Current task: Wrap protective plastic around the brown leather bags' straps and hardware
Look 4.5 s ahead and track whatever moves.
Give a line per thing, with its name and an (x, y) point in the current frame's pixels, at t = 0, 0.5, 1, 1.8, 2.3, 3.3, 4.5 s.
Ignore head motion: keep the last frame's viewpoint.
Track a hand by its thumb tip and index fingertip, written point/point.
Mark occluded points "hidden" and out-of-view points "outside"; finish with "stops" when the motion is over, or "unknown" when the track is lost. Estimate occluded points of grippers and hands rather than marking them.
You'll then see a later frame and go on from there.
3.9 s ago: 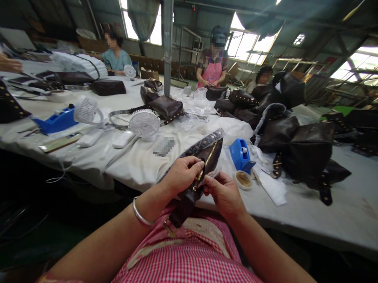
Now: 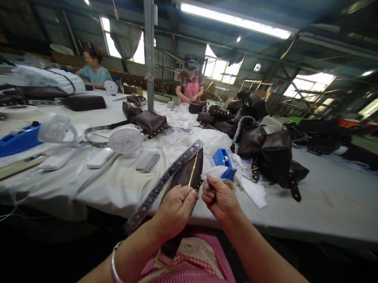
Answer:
narrow translucent plastic sleeve: (214, 173) (217, 172) (215, 173) (216, 175) (215, 176) (210, 178) (196, 190)
left hand: (195, 192)/(198, 205) (194, 193)/(196, 208) (194, 194)/(198, 203) (192, 196)/(196, 196) (192, 199)/(196, 191) (191, 202)/(191, 201) (192, 205)/(189, 205)
right hand: (207, 176)/(209, 183) (207, 175)/(207, 184) (207, 178)/(208, 185) (205, 179)/(205, 186) (204, 179)/(205, 187) (199, 188)/(203, 200) (189, 206)/(189, 207)

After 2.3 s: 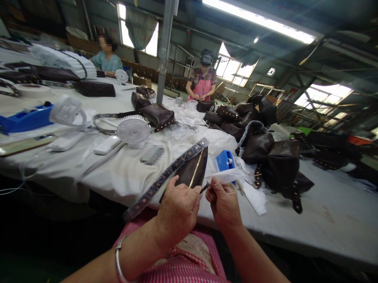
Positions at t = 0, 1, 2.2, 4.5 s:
brown leather bag with gold zipper and buckle: (191, 174) (191, 173) (195, 172) (202, 175)
narrow translucent plastic sleeve: (224, 177) (219, 178) (204, 189) (192, 198)
left hand: (199, 196)/(203, 189) (198, 200)/(198, 198) (200, 203)/(196, 202) (198, 198)/(187, 205)
right hand: (213, 179)/(212, 186) (206, 186)/(209, 199) (194, 203)/(194, 204) (195, 197)/(192, 199)

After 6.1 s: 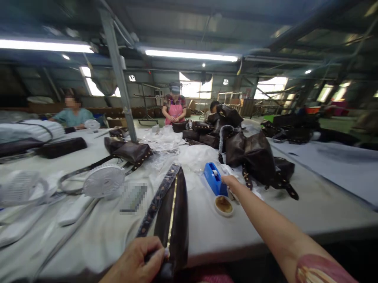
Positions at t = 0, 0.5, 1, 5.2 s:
left hand: (168, 248)/(164, 270) (162, 266)/(162, 268) (169, 253)/(164, 272) unknown

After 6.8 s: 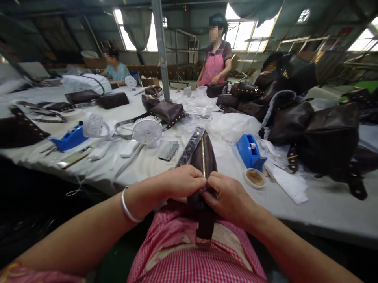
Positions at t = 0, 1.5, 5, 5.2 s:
left hand: (206, 185)/(196, 193) (207, 179)/(210, 192) unknown
right hand: (204, 192)/(207, 195) (224, 183)/(218, 178) (285, 186)/(290, 184) (289, 185)/(294, 184)

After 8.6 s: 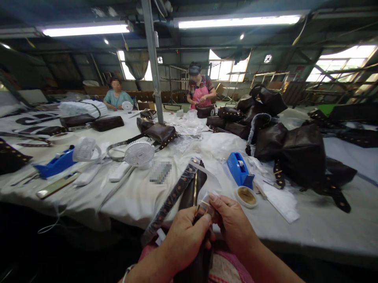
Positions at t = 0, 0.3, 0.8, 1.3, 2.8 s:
brown leather bag with gold zipper and buckle: (191, 204) (189, 201) (191, 209) (193, 212) (192, 212)
wide translucent plastic sleeve: (206, 200) (203, 193) (204, 201) (196, 191) (206, 189)
left hand: (211, 212)/(212, 226) (209, 209)/(211, 224) (205, 230)/(205, 251) (205, 224)/(206, 224) (199, 217)/(197, 229)
right hand: (211, 196)/(211, 212) (208, 200)/(203, 213) (209, 202)/(208, 213) (210, 208)/(211, 227) (207, 224)/(200, 220)

